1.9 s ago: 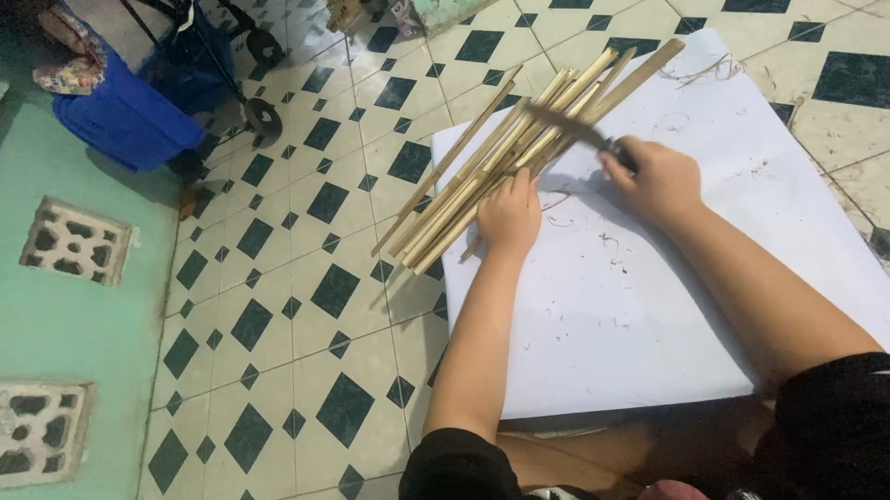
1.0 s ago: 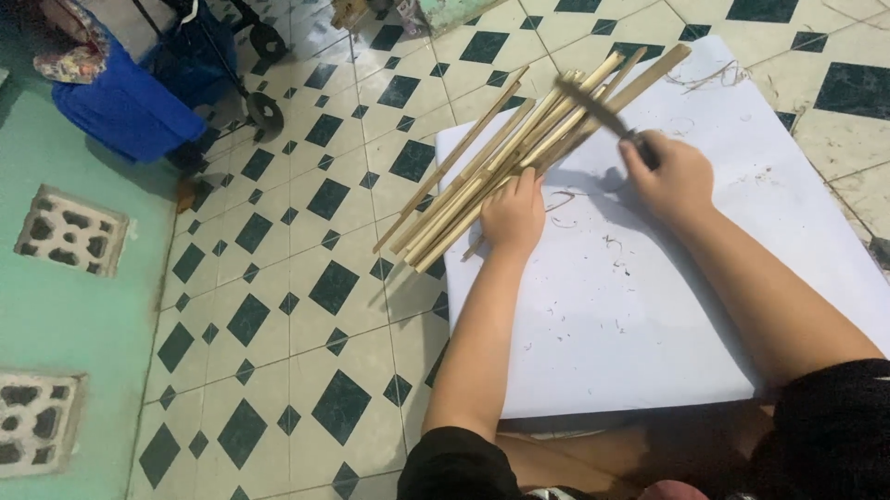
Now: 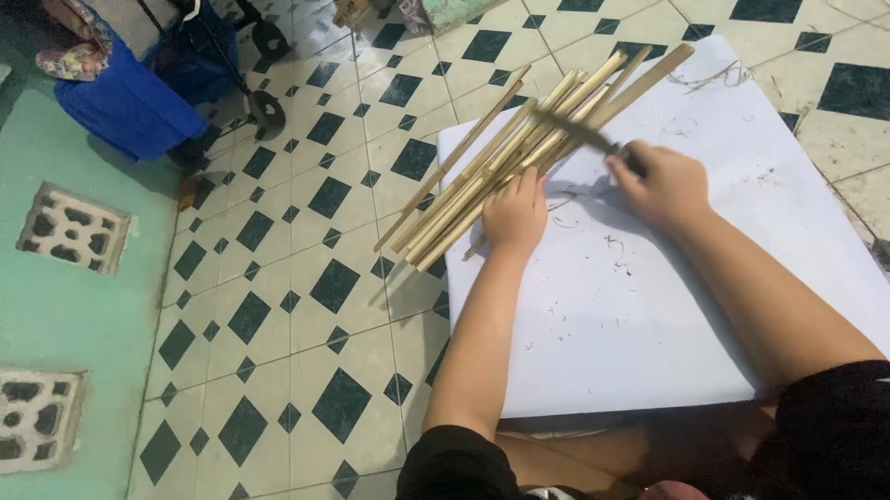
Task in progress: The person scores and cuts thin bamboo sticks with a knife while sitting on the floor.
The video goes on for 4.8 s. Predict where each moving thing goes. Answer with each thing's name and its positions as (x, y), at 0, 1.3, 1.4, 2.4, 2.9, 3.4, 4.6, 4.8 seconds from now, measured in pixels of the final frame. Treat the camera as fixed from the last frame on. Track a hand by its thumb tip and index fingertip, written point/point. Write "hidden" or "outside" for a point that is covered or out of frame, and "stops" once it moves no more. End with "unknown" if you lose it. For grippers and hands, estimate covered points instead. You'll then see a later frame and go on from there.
knife with black handle: (595, 140) (603, 123) (594, 142) (603, 125) (553, 155) (580, 172) (591, 193) (596, 186)
split bamboo stick: (559, 151) (563, 154) (571, 152) (568, 152) (532, 190) (544, 196) (546, 219) (546, 216)
left hand: (546, 177)/(532, 171) (549, 180)/(536, 172) (549, 181)/(536, 173) (544, 181)/(532, 173) (515, 198)/(515, 193) (517, 213)/(525, 206) (537, 229)/(530, 240) (537, 228)/(529, 238)
right hand: (612, 163)/(627, 161) (621, 165)/(633, 139) (629, 170)/(639, 135) (628, 164)/(639, 150) (573, 192)/(588, 166) (604, 201)/(612, 178) (607, 216)/(623, 215) (614, 211)/(629, 209)

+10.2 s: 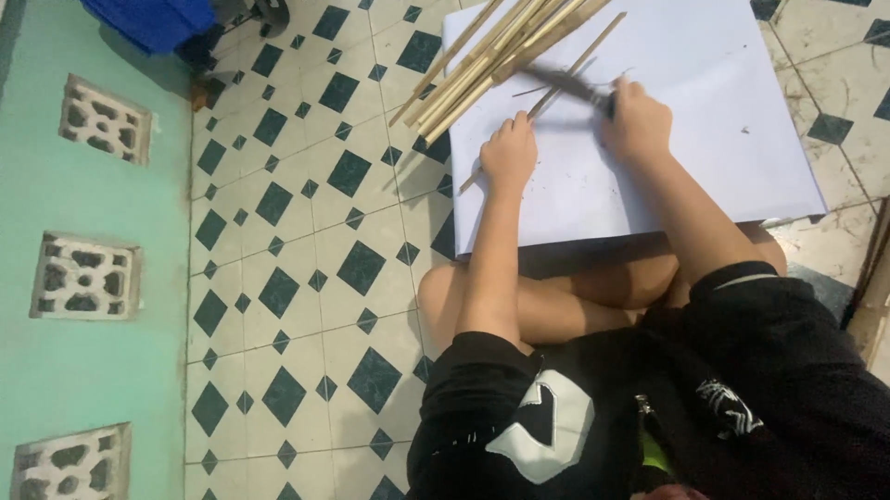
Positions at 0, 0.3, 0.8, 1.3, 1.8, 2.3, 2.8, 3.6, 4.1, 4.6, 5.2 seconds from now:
knife with black handle: (574, 87) (574, 87) (564, 97) (580, 76) (582, 67) (569, 86) (563, 94) (565, 93) (572, 83) (581, 66) (567, 93)
right hand: (609, 114)/(616, 87) (606, 113)/(616, 100) (585, 118)/(599, 108) (591, 102)/(613, 102) (599, 89)/(613, 95) (585, 101)/(605, 100) (584, 110)/(600, 106) (586, 110)/(602, 105) (592, 103)/(608, 104) (601, 90)/(615, 93) (587, 109)/(606, 109)

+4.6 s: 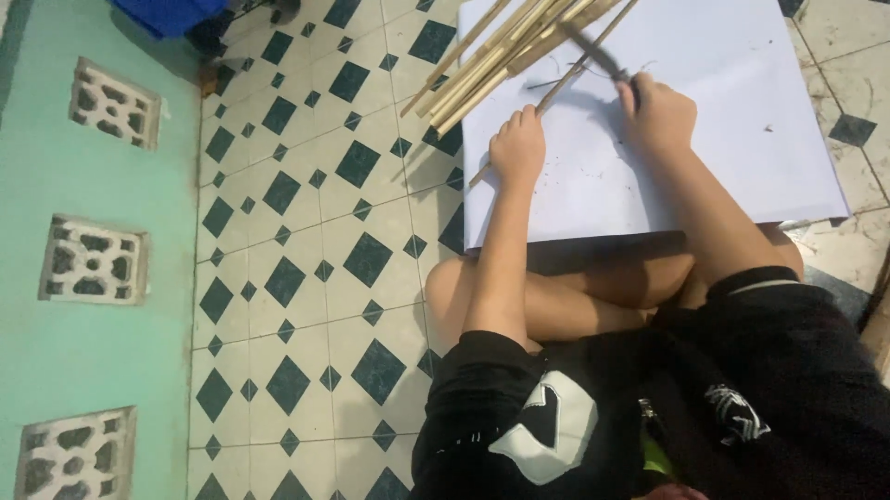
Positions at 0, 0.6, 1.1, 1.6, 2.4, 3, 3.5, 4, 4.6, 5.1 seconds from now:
knife with black handle: (602, 58) (586, 87) (609, 56) (629, 46) (602, 72) (590, 99) (599, 89) (609, 76) (597, 98) (625, 69)
left hand: (536, 116)/(529, 114) (537, 117)/(529, 113) (543, 114)/(532, 118) (547, 125)/(535, 126) stops
right hand: (622, 84)/(637, 88) (606, 104)/(626, 104) (627, 80)/(644, 87) (641, 74)/(659, 82) (621, 95)/(637, 96) (615, 114)/(632, 112) (617, 109)/(639, 114) (625, 95)/(655, 101) (611, 115)/(647, 119) (643, 91)/(685, 96)

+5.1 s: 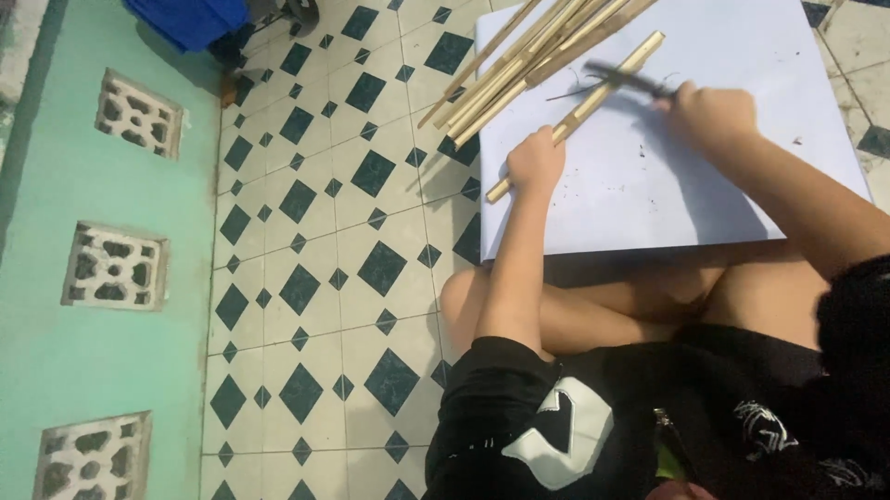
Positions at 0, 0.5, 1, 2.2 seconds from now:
knife with black handle: (637, 82) (653, 69) (658, 64) (660, 92)
right hand: (656, 103)/(698, 108) (672, 90)/(707, 100) (676, 81)/(712, 88) (692, 103)/(731, 98)

